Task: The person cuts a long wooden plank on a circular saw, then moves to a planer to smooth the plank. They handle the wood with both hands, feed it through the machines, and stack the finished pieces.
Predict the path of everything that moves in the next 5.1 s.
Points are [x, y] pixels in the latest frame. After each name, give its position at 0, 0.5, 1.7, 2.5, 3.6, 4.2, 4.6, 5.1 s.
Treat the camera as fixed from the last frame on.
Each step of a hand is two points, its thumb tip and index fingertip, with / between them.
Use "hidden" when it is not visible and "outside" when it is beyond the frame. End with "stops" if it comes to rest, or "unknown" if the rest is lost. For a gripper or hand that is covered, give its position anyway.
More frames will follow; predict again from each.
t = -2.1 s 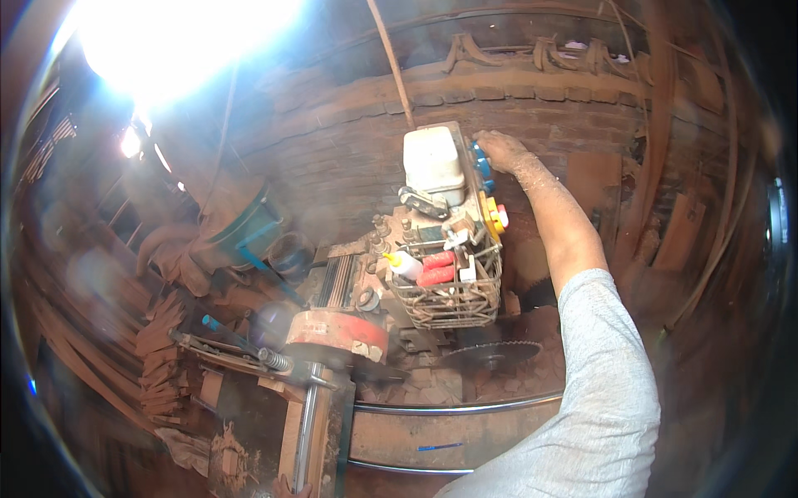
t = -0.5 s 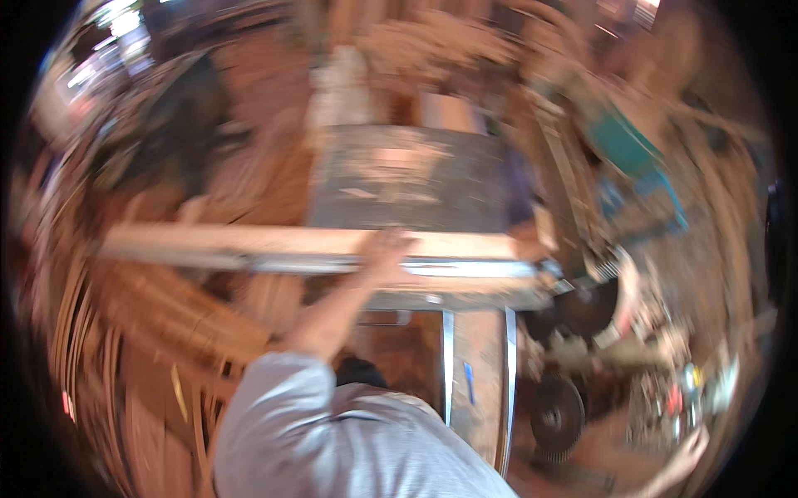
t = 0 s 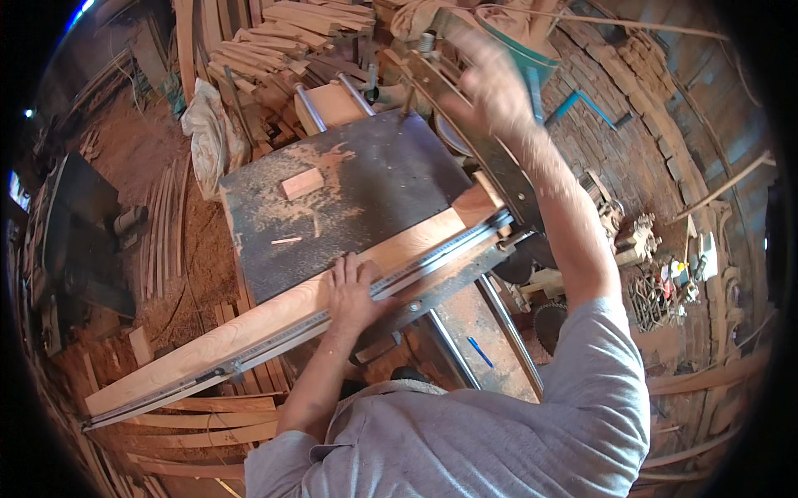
long light wooden plank: [312, 296] [181, 330] [51, 320] outside hidden outside outside outside
left hand: [391, 299]/[371, 262] [218, 298]/[203, 290] [434, 422]/[441, 419] outside/[423, 495] outside outside unknown
right hand: [453, 104]/[462, 73] [461, 172]/[449, 157] [65, 328]/[65, 290] outside unknown

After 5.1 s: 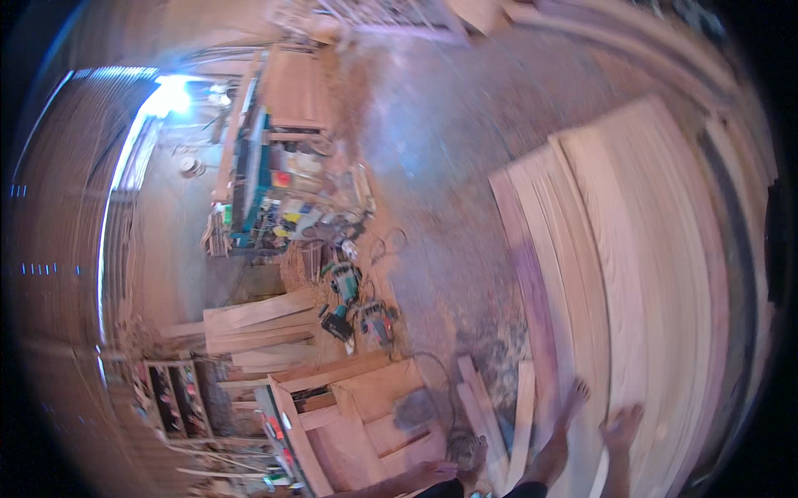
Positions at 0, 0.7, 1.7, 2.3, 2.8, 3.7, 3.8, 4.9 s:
long light wooden plank: [623, 311] [173, 14] [235, 111] [236, 132] [253, 186] [239, 190] [237, 189] [260, 118]
long light wooden plank: [626, 311] outside [290, 135] [267, 149] [281, 214] [297, 202] stops
left hand: [432, 462]/[450, 457] [300, 103]/[338, 98] [216, 161]/[224, 161] [230, 132]/[236, 134] [283, 126]/[286, 129] [322, 168]/[325, 170] [323, 161]/[327, 163] [248, 142]/[255, 146]
right hand: [608, 422]/[627, 405] [150, 174]/[136, 87] [247, 88]/[242, 86] [247, 105]/[242, 109] [262, 144]/[259, 151] [243, 131]/[241, 139] [241, 130]/[240, 138] [271, 79]/[272, 73]

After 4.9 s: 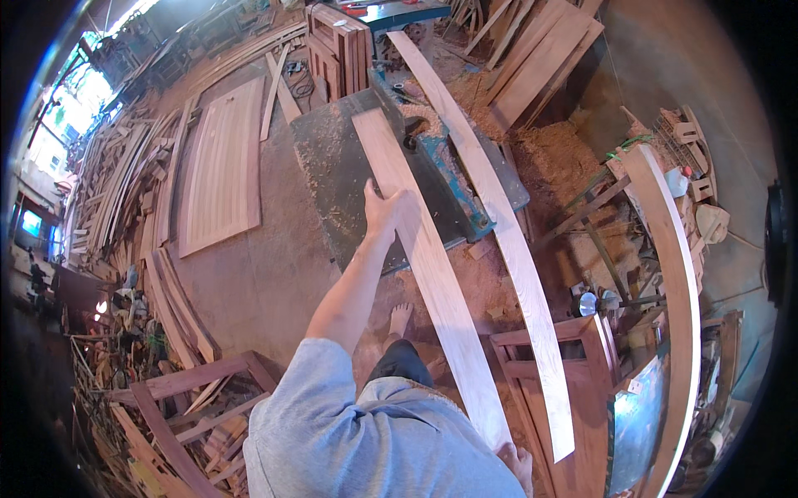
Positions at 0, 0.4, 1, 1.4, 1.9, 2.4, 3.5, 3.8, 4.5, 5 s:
long light wooden plank: [436, 280] [465, 287] [476, 276] [472, 281] [462, 273] [459, 264] [442, 236] [449, 247] [443, 241] [440, 225]
left hand: [405, 192]/[376, 182] [435, 216]/[419, 194] [432, 283]/[430, 277] [439, 209]/[423, 188] [435, 197]/[417, 177] [428, 184]/[410, 165] [401, 143]/[387, 128] [413, 160]/[396, 143] [406, 153]/[392, 137] [415, 164]/[399, 147]
right hand: [506, 445]/[507, 462] [537, 457]/[532, 465] [547, 445]/[547, 455] [554, 438]/[554, 453] [550, 438]/[554, 456] [547, 430]/[553, 450] [528, 389]/[531, 404] [535, 411]/[536, 424] [532, 400]/[534, 416] [521, 371]/[528, 395]

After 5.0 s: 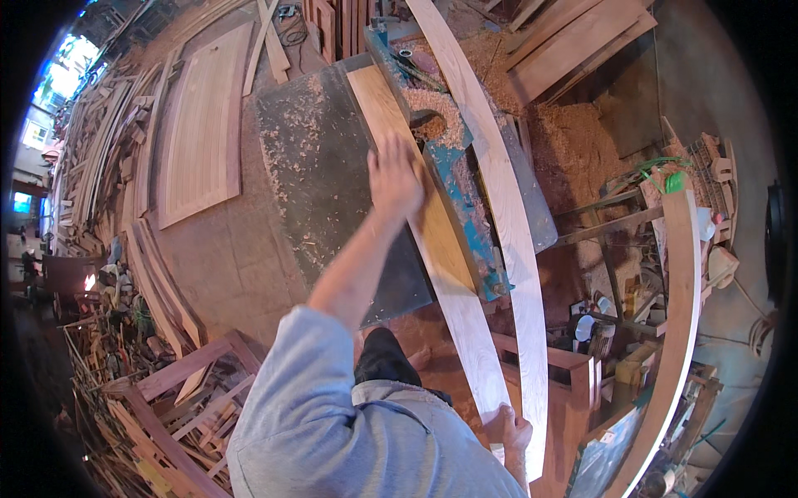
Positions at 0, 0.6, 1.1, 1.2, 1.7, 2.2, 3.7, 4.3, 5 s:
long light wooden plank: [443, 249] [438, 240] [419, 200] [417, 193] [420, 193] [420, 198] [417, 200] [408, 183] [406, 167]
left hand: [419, 166]/[400, 140] [435, 208]/[419, 178] [407, 145]/[394, 120] [403, 136]/[390, 111] [441, 219]/[422, 188] [440, 219]/[423, 188] [453, 268]/[441, 233] [430, 217]/[418, 185] [402, 157]/[395, 129]
right hand: [505, 408]/[508, 425] [496, 382]/[500, 399] [481, 334]/[485, 350] [476, 323]/[481, 342] [472, 307]/[480, 326] [496, 393]/[502, 410] [488, 371]/[492, 380] [484, 369]/[491, 387] [467, 316]/[478, 336]

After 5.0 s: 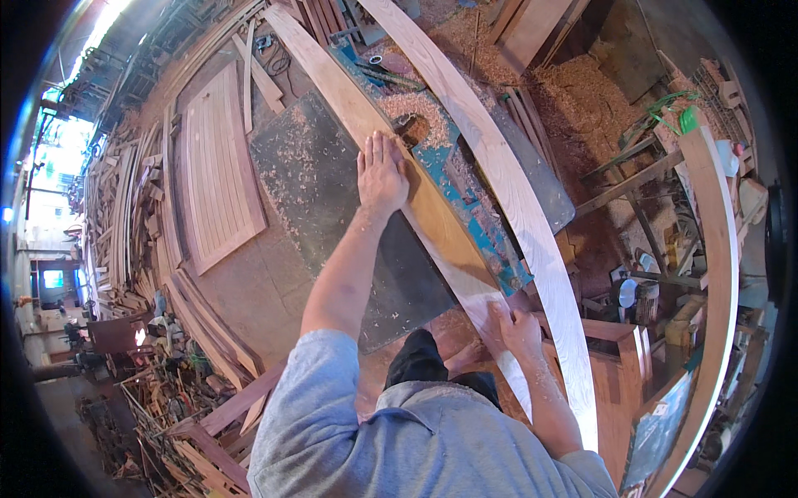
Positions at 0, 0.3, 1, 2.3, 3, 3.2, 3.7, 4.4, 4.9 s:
long light wooden plank: [405, 174] [400, 169] [396, 169] [380, 140] [373, 134] [395, 170] [380, 149] [362, 123] [344, 99]
left hand: [400, 164]/[386, 138] [398, 159]/[383, 134] [428, 195]/[410, 168] [480, 287]/[462, 248] [448, 228]/[426, 192] [435, 218]/[412, 189] [424, 205]/[402, 177] [377, 140]/[359, 118] [348, 102]/[333, 85]
right hand: [497, 310]/[513, 327] [444, 313]/[464, 308] [476, 325]/[485, 326] [377, 177]/[388, 176] [343, 173]/[353, 164] [409, 320]/[418, 305] [461, 315]/[472, 312] [410, 233]/[418, 225] [374, 182]/[383, 180]

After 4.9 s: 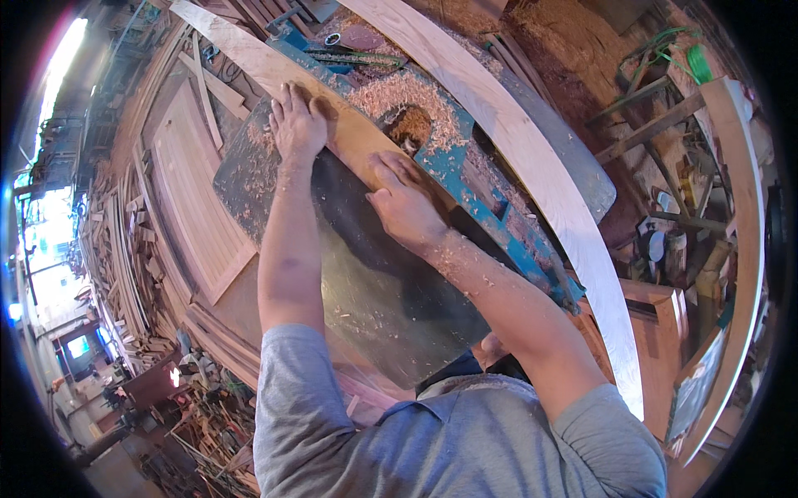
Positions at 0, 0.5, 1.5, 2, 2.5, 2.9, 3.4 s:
long light wooden plank: [305, 100] [287, 82] [258, 212] hidden [585, 445] [530, 409] [581, 362]
left hand: [312, 99]/[289, 83] [286, 78]/[266, 65] [274, 149]/[282, 156] unknown
right hand: [370, 197]/[380, 191] [331, 157]/[340, 149] [501, 401]/[500, 392] unknown

